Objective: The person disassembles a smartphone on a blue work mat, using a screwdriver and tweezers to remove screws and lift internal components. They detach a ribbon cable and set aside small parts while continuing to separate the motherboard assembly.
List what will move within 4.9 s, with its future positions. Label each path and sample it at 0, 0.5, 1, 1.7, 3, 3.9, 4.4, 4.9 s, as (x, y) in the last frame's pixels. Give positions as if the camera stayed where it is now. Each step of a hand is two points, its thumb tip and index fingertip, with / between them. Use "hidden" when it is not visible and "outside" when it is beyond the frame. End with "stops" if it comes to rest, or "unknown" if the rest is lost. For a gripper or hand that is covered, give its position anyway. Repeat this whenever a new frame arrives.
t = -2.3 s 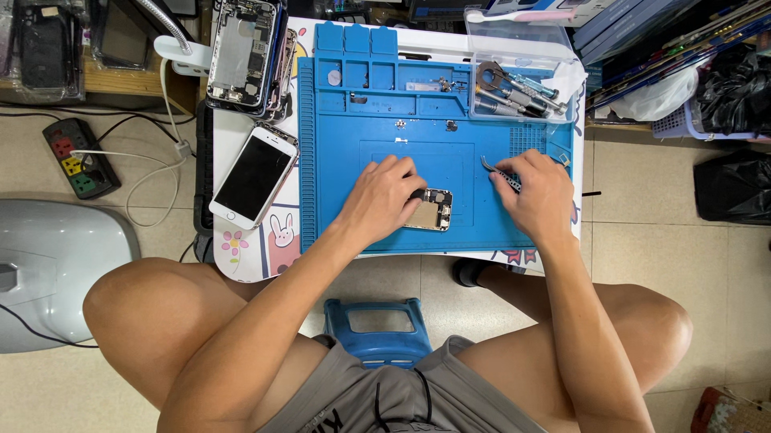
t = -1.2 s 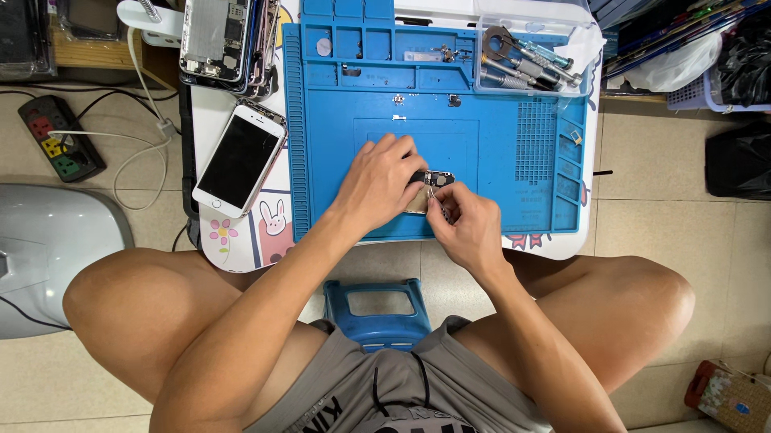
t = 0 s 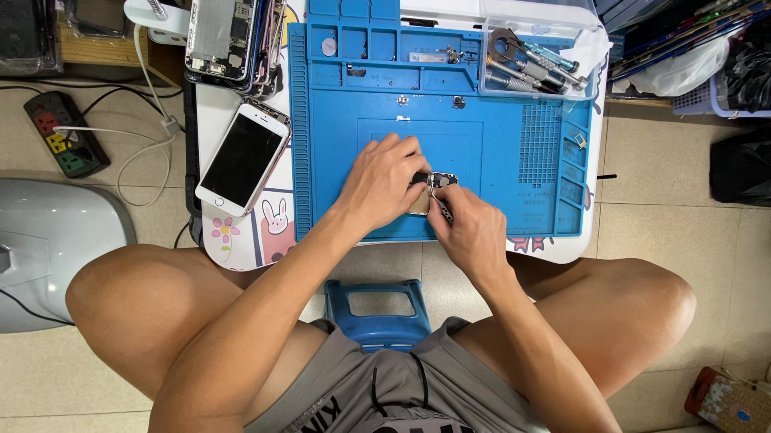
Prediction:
curved metal tweezers: (442, 208) (452, 198) (457, 196) hidden (463, 193) (433, 194) (430, 200) (431, 202)
phone motherboard: (428, 179) (428, 179) (428, 179) (428, 179) (424, 179) (407, 179) (396, 177) (395, 175)
left hand: (424, 185)/(420, 176) (424, 186)/(421, 177) (423, 185)/(422, 176) (425, 184)/(420, 176) (403, 168)/(397, 183) (395, 203)/(387, 179) (363, 198)/(372, 179) (363, 195)/(372, 183)
right hand: (436, 200)/(437, 202) (445, 195)/(445, 196) (447, 192)/(448, 192) (446, 187)/(442, 183) (451, 185)/(444, 177) (430, 192)/(426, 180) stops

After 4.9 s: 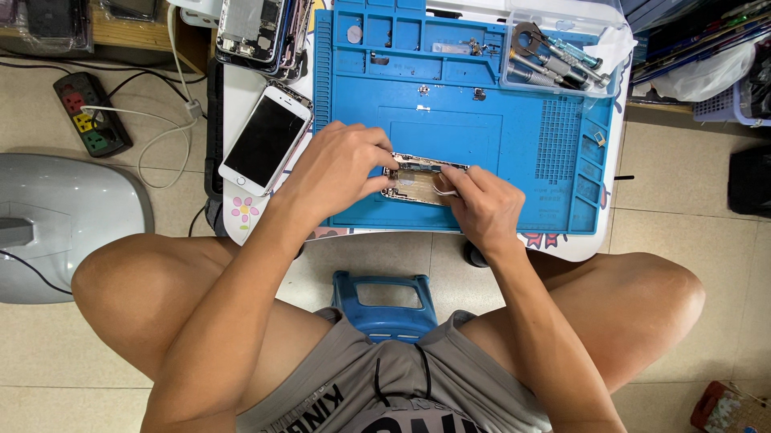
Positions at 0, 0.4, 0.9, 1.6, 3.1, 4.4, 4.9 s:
curved metal tweezers: (448, 192) (503, 190) (509, 191) (492, 171) (486, 174) stops
phone motherboard: (416, 162) (428, 161) (459, 154) (453, 164) (456, 167) stops
left hand: (382, 182)/(391, 170) (427, 150)/(427, 146) (474, 169)/(465, 137) (458, 163)/(463, 154) (462, 165)/(468, 155) (465, 174)/(475, 165) (464, 169)/(472, 162)
right hand: (446, 178)/(444, 170) (468, 181)/(463, 181) (474, 181)/(467, 181) (485, 173)/(490, 164) (479, 177)/(483, 167) stops

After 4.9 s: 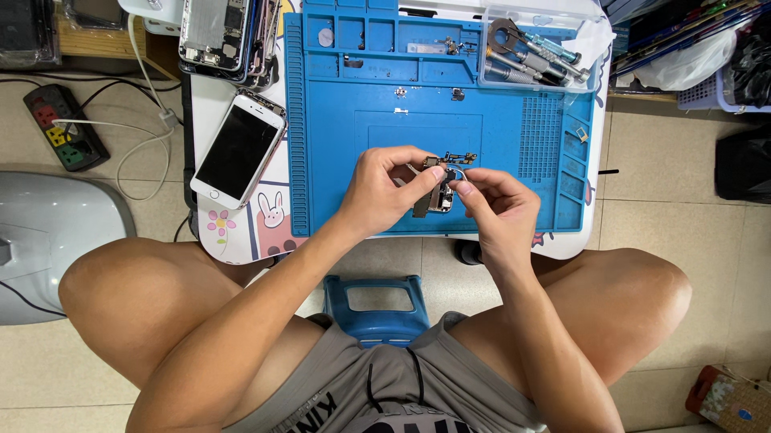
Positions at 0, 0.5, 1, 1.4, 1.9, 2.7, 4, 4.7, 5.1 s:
curved metal tweezers: (465, 179) (465, 181) (463, 182) (464, 183) (460, 185) (460, 185) (460, 187) (481, 182) (497, 178)
left hand: (440, 174)/(449, 166) (444, 176)/(454, 170) (446, 178)/(455, 173) (445, 177)/(455, 173) (445, 176)/(454, 165) (450, 187)/(454, 170) (447, 189)/(455, 173) (440, 175)/(444, 162) (442, 179)/(446, 162)
right hand: (457, 184)/(464, 171) (457, 184)/(464, 172) (455, 186)/(463, 177) (455, 186)/(463, 176) (452, 189)/(457, 180) (454, 191)/(453, 178) (453, 194)/(452, 182) (473, 185)/(476, 171) (487, 180)/(492, 167)

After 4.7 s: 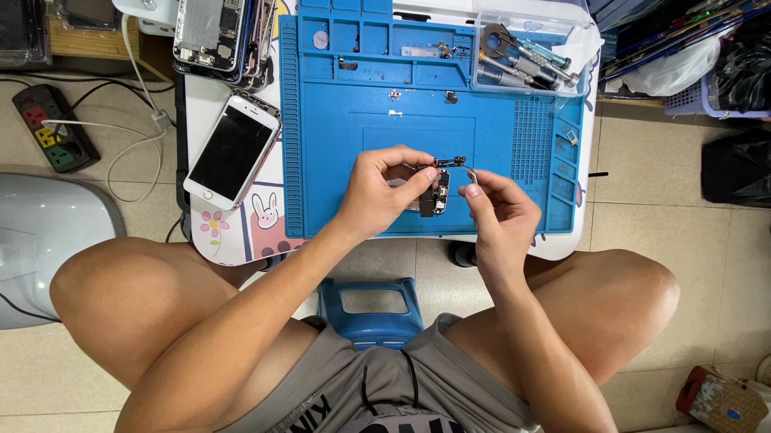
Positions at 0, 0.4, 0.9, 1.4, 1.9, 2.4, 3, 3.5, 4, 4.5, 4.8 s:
curved metal tweezers: (476, 183) (491, 179) (483, 198) (488, 186) (478, 186) (468, 186) (459, 186) (462, 186) (466, 192) (470, 203) (456, 214)
phone motherboard: (434, 178) (434, 178) (435, 178) (435, 178) (434, 178) (436, 178) (434, 179) (435, 180) (435, 181) (438, 196) (446, 219)
left hand: (435, 176)/(439, 163) (437, 180)/(441, 163) (438, 181)/(442, 166) (437, 174)/(441, 161) (438, 174)/(441, 162) (445, 186)/(442, 159) (442, 184)/(442, 160) (443, 184)/(443, 160) (444, 185)/(444, 161) (449, 195)/(451, 177) (453, 213)/(464, 197)
right hand: (467, 186)/(471, 172) (482, 181)/(486, 168) (466, 188)/(472, 178) (481, 186)/(484, 175) (469, 187)/(473, 175) (462, 189)/(465, 175) (451, 189)/(456, 179) (453, 189)/(457, 179) (452, 189)/(458, 180) (454, 193)/(458, 189) (464, 203)/(460, 214)

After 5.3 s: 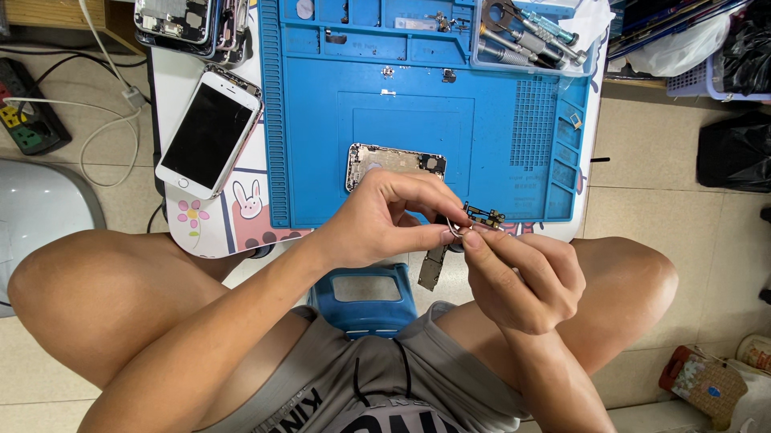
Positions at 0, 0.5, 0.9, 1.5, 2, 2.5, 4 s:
curved metal tweezers: (461, 233) (460, 234) (468, 241) (480, 236) (468, 222) (489, 125) (460, 185)
phone motherboard: (448, 236) (444, 236) (444, 238) (437, 226) (437, 213) (439, 122) (429, 167)
left hand: (455, 235)/(468, 215) (459, 248)/(468, 219) (461, 248)/(466, 230) (452, 232)/(452, 220) (447, 222)/(445, 212) (450, 121)/(447, 96) (445, 177)/(455, 162)
right hand: (474, 222)/(465, 238) (467, 224)/(465, 238) (478, 222)/(473, 239) (465, 228)/(475, 225) (452, 219)/(463, 215) (471, 115)/(471, 113) (468, 165)/(463, 184)

